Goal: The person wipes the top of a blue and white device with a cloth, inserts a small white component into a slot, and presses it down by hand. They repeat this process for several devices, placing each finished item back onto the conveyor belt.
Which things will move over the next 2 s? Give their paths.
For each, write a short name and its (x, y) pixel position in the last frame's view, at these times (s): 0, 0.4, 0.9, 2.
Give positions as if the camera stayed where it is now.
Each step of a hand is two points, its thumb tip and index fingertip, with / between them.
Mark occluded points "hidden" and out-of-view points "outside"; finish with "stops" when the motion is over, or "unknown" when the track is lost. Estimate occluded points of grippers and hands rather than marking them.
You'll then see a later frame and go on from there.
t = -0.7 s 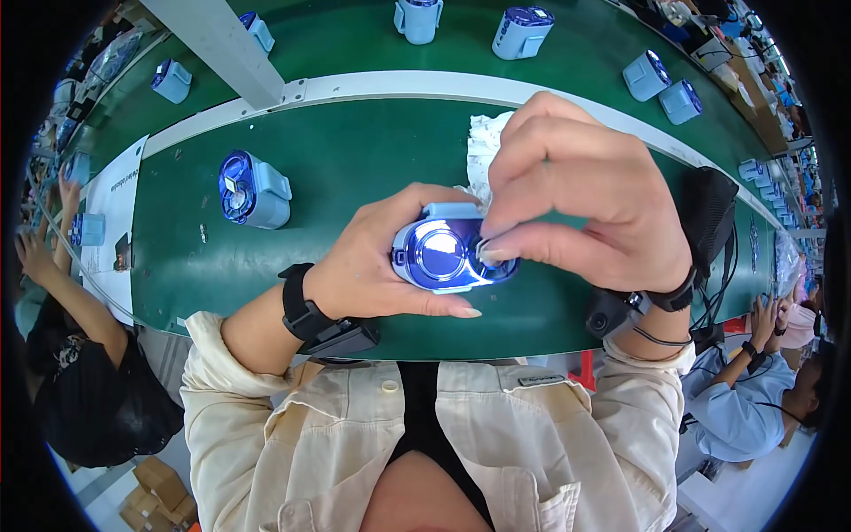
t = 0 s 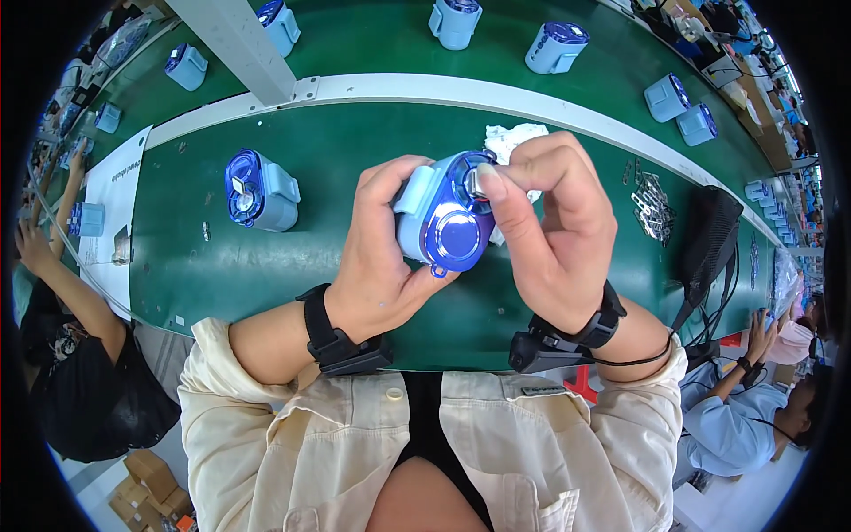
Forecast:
left hand: (464, 254)/(418, 161) (472, 269)/(430, 166) (463, 261)/(420, 162) (443, 234)/(402, 153)
right hand: (488, 186)/(502, 190) (492, 212)/(485, 180) (483, 195)/(493, 179) (486, 206)/(478, 175)

